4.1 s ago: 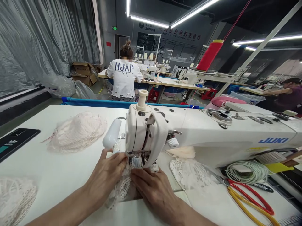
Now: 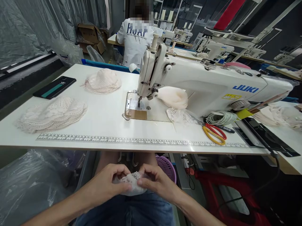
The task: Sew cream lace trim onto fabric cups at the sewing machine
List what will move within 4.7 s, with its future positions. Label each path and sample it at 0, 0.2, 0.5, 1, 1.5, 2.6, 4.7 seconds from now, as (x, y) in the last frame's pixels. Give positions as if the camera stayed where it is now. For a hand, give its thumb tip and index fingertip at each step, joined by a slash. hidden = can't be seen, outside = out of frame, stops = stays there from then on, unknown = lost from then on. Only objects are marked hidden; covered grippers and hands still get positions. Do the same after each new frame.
cream lace fabric cup: (133, 185) (131, 183) (131, 181) (133, 180) (134, 179) (117, 161) (134, 106)
left hand: (132, 185)/(133, 184) (131, 182)/(132, 184) (131, 180)/(132, 182) (134, 172)/(132, 181) (135, 173)/(133, 181) (124, 141)/(120, 149) (136, 103)/(136, 106)
right hand: (137, 183)/(140, 182) (135, 185)/(138, 182) (135, 181)/(138, 183) (136, 188)/(139, 182) (136, 179)/(141, 182) (127, 150)/(133, 156) (142, 112)/(141, 107)

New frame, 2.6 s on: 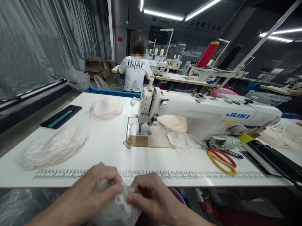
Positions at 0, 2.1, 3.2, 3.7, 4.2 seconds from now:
cream lace fabric cup: (117, 207) (135, 133) (132, 126) (129, 123) (126, 145)
left hand: (125, 180)/(121, 189) (137, 129)/(137, 132) (140, 133)/(141, 135) (135, 132)/(139, 132) (129, 135)/(131, 134)
right hand: (128, 191)/(134, 198) (143, 140)/(142, 134) (143, 140)/(143, 137) (143, 140)/(142, 137) (143, 144)/(141, 137)

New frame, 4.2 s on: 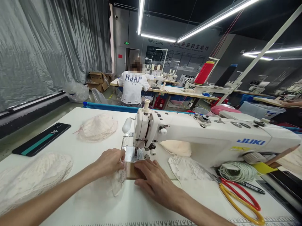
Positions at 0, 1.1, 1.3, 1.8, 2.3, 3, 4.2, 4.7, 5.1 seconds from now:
cream lace fabric cup: (116, 179) outside outside (110, 223) (112, 222) outside (122, 165) (110, 158) (111, 158)
left hand: (121, 164)/(123, 162) outside outside (120, 190)/(123, 188) (124, 196)/(121, 195) outside unknown
right hand: (137, 180)/(135, 170) outside (141, 215)/(142, 220) (145, 184)/(145, 190) (130, 207)/(138, 195) outside (141, 169)/(137, 170) (144, 168)/(140, 170) (145, 167)/(138, 168)

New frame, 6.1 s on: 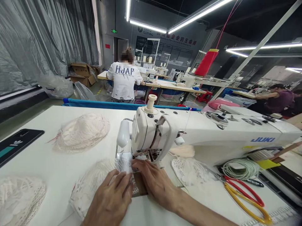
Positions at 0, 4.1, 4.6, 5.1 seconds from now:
cream lace fabric cup: (193, 175) (184, 174) (251, 207) (131, 207)
right hand: (145, 176)/(133, 164) (174, 199)/(183, 181) (262, 187)/(262, 198) (161, 193)/(157, 187)

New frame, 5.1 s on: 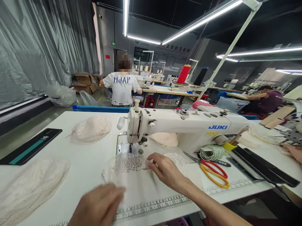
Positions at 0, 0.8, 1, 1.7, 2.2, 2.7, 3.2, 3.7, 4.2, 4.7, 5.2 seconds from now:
cream lace fabric cup: (130, 176) (131, 185) (130, 180) (128, 180) (128, 179) (130, 184) outside (131, 185) (130, 180) (130, 174) (130, 167)
left hand: (119, 180)/(127, 177) (124, 169)/(134, 160) (119, 166)/(130, 155) (126, 160)/(120, 168) (124, 160)/(127, 157) (121, 168)/(127, 173) (128, 203)/(122, 216) (129, 165)/(125, 169) (129, 157)/(128, 161) (128, 158)/(132, 160) (125, 154)/(131, 153)
right hand: (149, 163)/(147, 161) (134, 167)/(136, 168) (135, 165)/(136, 167) (134, 160)/(139, 165) (134, 159)/(134, 157) (136, 162)/(133, 161) (138, 193)/(135, 196) (139, 159)/(141, 164) (132, 171)/(133, 166) (133, 168)/(133, 162) (132, 166)/(134, 157)

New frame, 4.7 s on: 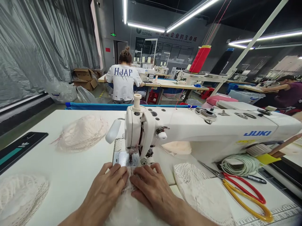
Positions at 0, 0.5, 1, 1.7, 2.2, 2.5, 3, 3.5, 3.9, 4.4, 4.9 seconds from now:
cream lace fabric cup: (127, 201) (127, 189) (128, 180) (132, 178) (132, 177) (131, 178) (131, 179) (131, 178) (130, 174) (127, 158) (125, 154)
left hand: (124, 175)/(130, 177) (121, 167)/(129, 166) (124, 163)/(128, 164) (127, 192)/(132, 200) (126, 186)/(128, 197) (129, 194)/(130, 202) (131, 197)/(133, 202) (129, 197)/(135, 200) (133, 201)/(137, 199) (133, 172)/(135, 171) (129, 167)/(134, 163)
right hand: (132, 191)/(131, 181) (130, 190)/(133, 173) (133, 179)/(134, 166) (135, 209)/(138, 198) (138, 193)/(138, 194) (136, 204)/(138, 200) (136, 206)/(141, 204) (138, 203)/(141, 207) outside/(138, 195) (134, 188)/(133, 160) (133, 185)/(133, 157)

